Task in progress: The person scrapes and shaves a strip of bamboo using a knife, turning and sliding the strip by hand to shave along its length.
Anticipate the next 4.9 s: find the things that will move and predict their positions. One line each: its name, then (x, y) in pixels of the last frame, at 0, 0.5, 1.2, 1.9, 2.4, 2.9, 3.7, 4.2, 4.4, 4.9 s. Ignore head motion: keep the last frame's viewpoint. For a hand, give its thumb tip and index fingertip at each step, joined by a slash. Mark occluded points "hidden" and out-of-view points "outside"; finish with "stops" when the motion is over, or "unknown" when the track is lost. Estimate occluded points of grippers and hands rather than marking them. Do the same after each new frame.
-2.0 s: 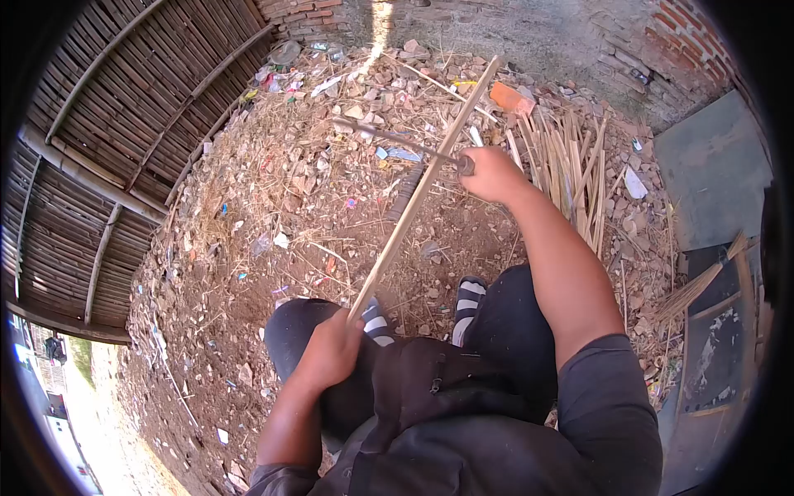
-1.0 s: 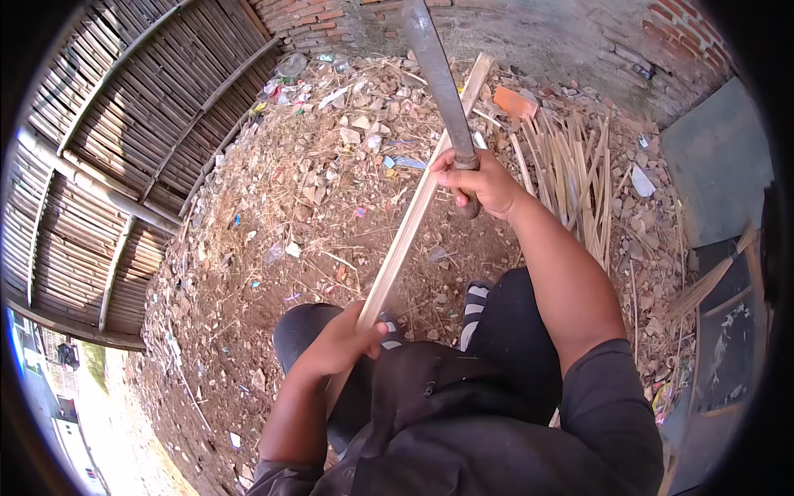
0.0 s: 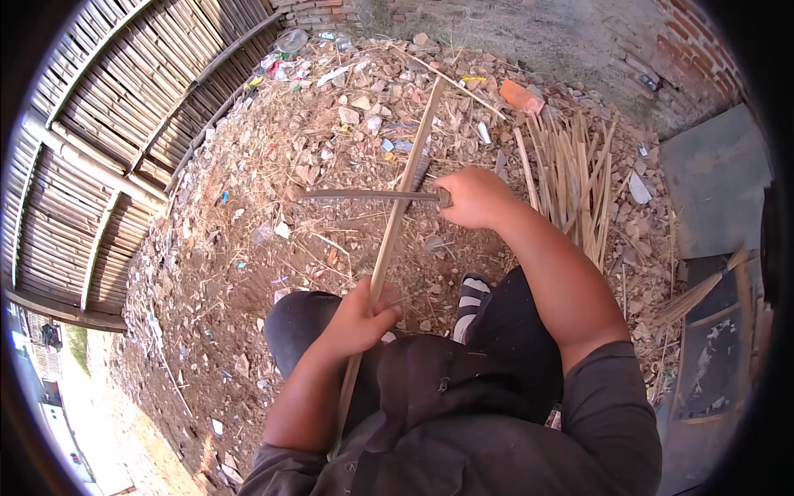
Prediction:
long pale bamboo strip: (388, 243) (386, 256) (386, 255) (380, 250) (370, 250) (367, 251) (381, 257) (378, 264) stops
large knife with wooden handle: (377, 195) (372, 215) (364, 215) (361, 200) (352, 234) (372, 157) (370, 204) (350, 240) (378, 170) (354, 242)
right hand: (441, 211)/(446, 197) (447, 221)/(439, 198) (441, 228)/(434, 214) (430, 220)/(432, 210) (427, 224)/(424, 209) (424, 202)/(423, 186) (436, 220)/(440, 207) (425, 240)/(425, 229) (432, 215)/(426, 201) (424, 237)/(421, 221)

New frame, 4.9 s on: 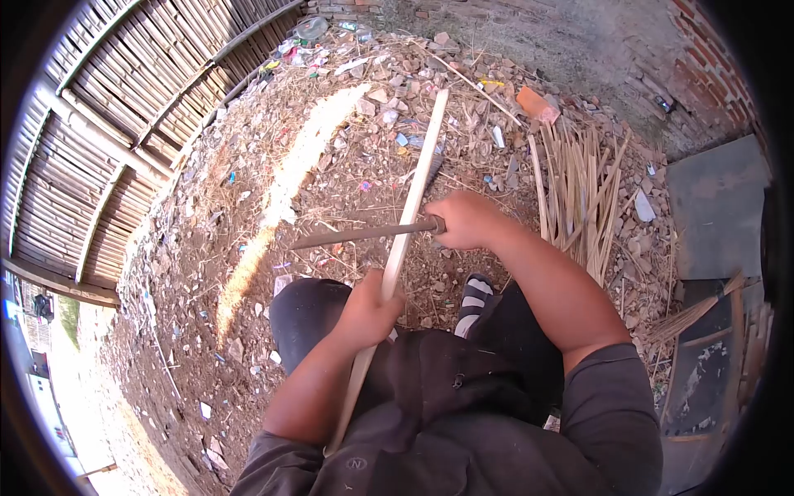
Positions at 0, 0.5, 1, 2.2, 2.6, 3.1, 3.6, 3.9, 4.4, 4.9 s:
long pale bamboo strip: (395, 260) (393, 258) (395, 262) (402, 260) (414, 252) (421, 243) (435, 247) (413, 246) (402, 253) (402, 264)
large knife with wooden handle: (370, 232) (379, 186) (392, 169) (406, 162) (437, 129) (519, 89) (505, 86) (436, 117) (387, 188) (407, 149)
left hand: (401, 294)/(387, 288) (402, 295)/(388, 289) (402, 298)/(388, 291) (404, 304)/(390, 290) (406, 320)/(393, 298) (409, 339)/(392, 325) (422, 311)/(422, 295) (422, 283)/(417, 290) (423, 284)/(406, 292) (424, 298)/(402, 292)
right hand: (440, 233)/(438, 217) (444, 220)/(441, 207) (448, 205)/(448, 192) (465, 200)/(462, 190) (484, 179)/(488, 164) (497, 157)/(496, 156) (489, 172)/(480, 168) (478, 179)/(482, 170) (461, 210)/(456, 198) (464, 190)/(462, 175)

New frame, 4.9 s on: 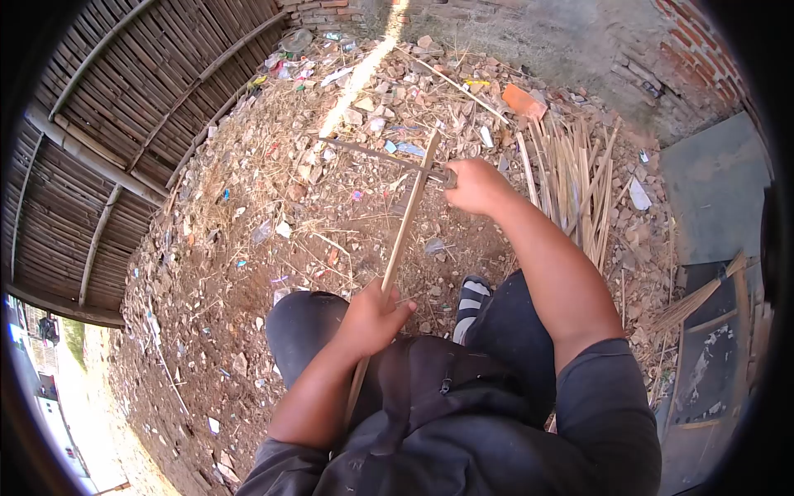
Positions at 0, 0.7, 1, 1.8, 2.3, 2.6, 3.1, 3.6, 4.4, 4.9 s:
long pale bamboo strip: (390, 273) (387, 269) (392, 274) (401, 285) (400, 273) (397, 269) (404, 262) (414, 274) (378, 237) (367, 232)
large knife with wooden handle: (388, 157) (375, 189) (381, 193) (421, 145) (403, 180) (496, 133) (485, 108) (497, 110) (464, 95) (341, 261)
left hand: (413, 305)/(391, 300) (408, 308)/(389, 302) (411, 314)/(391, 303) (418, 322)/(401, 310) (420, 314)/(401, 308) (417, 314)/(398, 310) (420, 304)/(408, 308) (325, 391)/(304, 370) (322, 437)/(307, 442) (323, 405)/(310, 411)
right hand: (448, 194)/(445, 180) (452, 208)/(442, 186) (455, 208)/(450, 193) (478, 182)/(474, 169) (473, 195)/(469, 183) (503, 168)/(510, 162) (464, 155)/(468, 159) (479, 157)/(471, 157) (476, 162)/(491, 153) (408, 258)/(413, 242)

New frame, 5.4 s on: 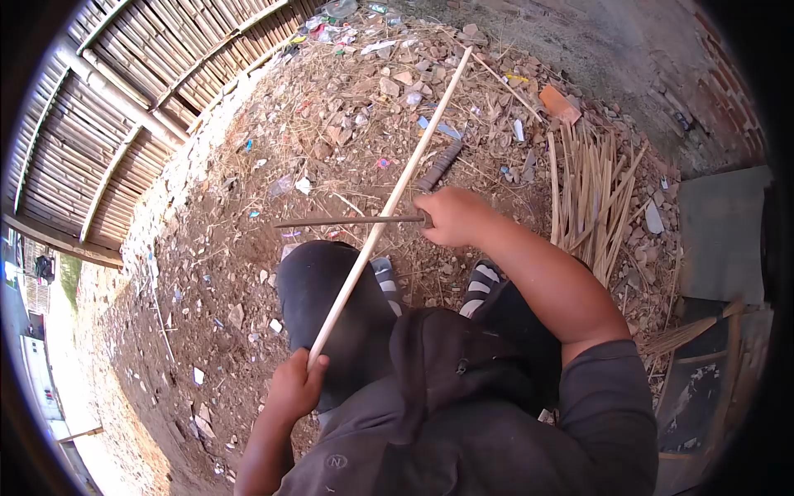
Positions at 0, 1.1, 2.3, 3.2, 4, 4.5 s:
large knife with wooden handle: (355, 219) (363, 219) (371, 227) (386, 174) (414, 142) (401, 151)
right hand: (427, 232)/(428, 215) (441, 215)/(439, 200) (450, 215)/(450, 198) (454, 201)/(457, 187) (458, 182)/(459, 161) (456, 191)/(458, 170)

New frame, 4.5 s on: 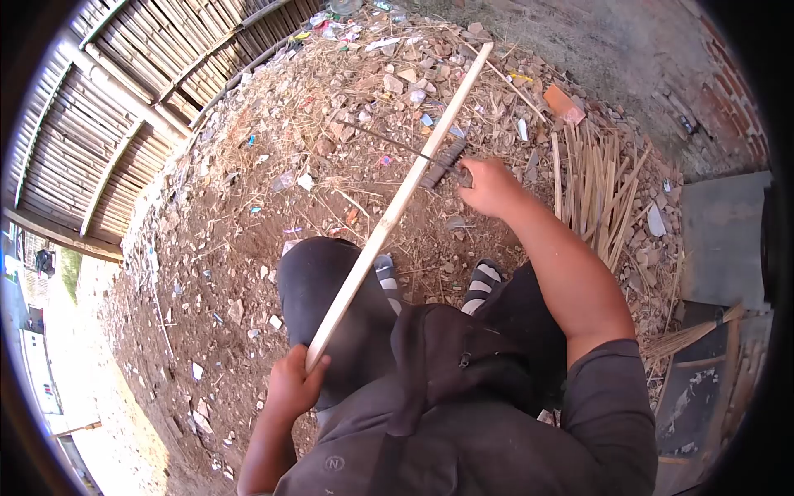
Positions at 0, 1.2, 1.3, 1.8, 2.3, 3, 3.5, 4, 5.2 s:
large knife with wooden handle: (404, 148) (438, 121) (418, 139) (363, 219) (365, 217) (365, 198) (420, 145) (375, 191) (380, 172)
right hand: (460, 189)/(461, 168) (475, 169)/(479, 156) (465, 183)/(470, 168) (442, 222)/(442, 203) (438, 224)/(441, 206) (439, 220)/(441, 202) (458, 197)/(457, 175) (446, 214)/(445, 196) (444, 204)/(447, 189)

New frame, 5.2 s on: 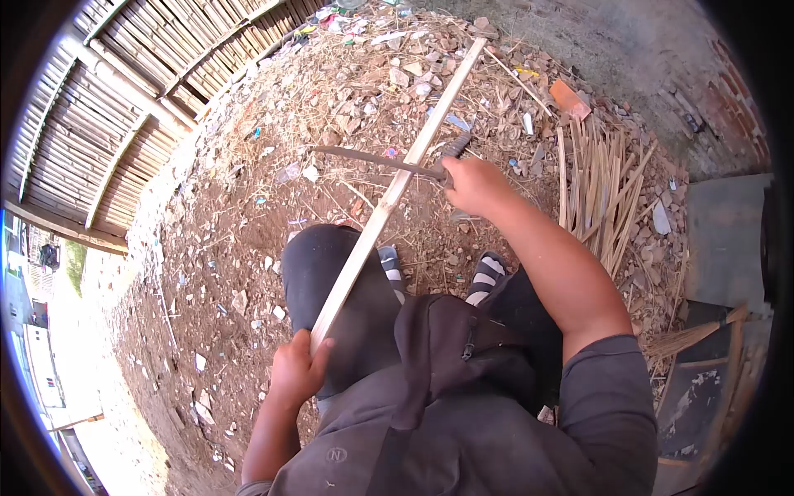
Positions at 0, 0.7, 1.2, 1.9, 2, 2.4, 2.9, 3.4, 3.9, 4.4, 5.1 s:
long pale bamboo strip: (396, 191) (397, 193) (402, 186) (410, 190) (414, 189) (422, 188) (407, 189) (427, 196) (399, 195) (387, 208) (407, 208)
large knife with wooden handle: (385, 161) (377, 181) (374, 196) (400, 147) (374, 211) (474, 91) (422, 139) (424, 139) (374, 190) (375, 182) (384, 162)
left hand: (331, 344)/(309, 355) (331, 345)/(308, 356) (330, 344)/(308, 353) (329, 346)/(306, 354) (330, 345)/(307, 352) (331, 352)/(308, 355) (326, 365)/(314, 360) (330, 360)/(320, 371) (368, 340)/(347, 335) (361, 343)/(349, 334) (359, 349)/(349, 337)
right hand: (448, 194)/(451, 179) (444, 201)/(446, 185) (450, 201)/(448, 185) (464, 186)/(465, 172) (454, 208)/(454, 194) (502, 150)/(511, 135) (492, 181)/(493, 163) (484, 172)/(492, 159) (455, 201)/(454, 186) (450, 208)/(447, 196) (458, 193)/(453, 183)

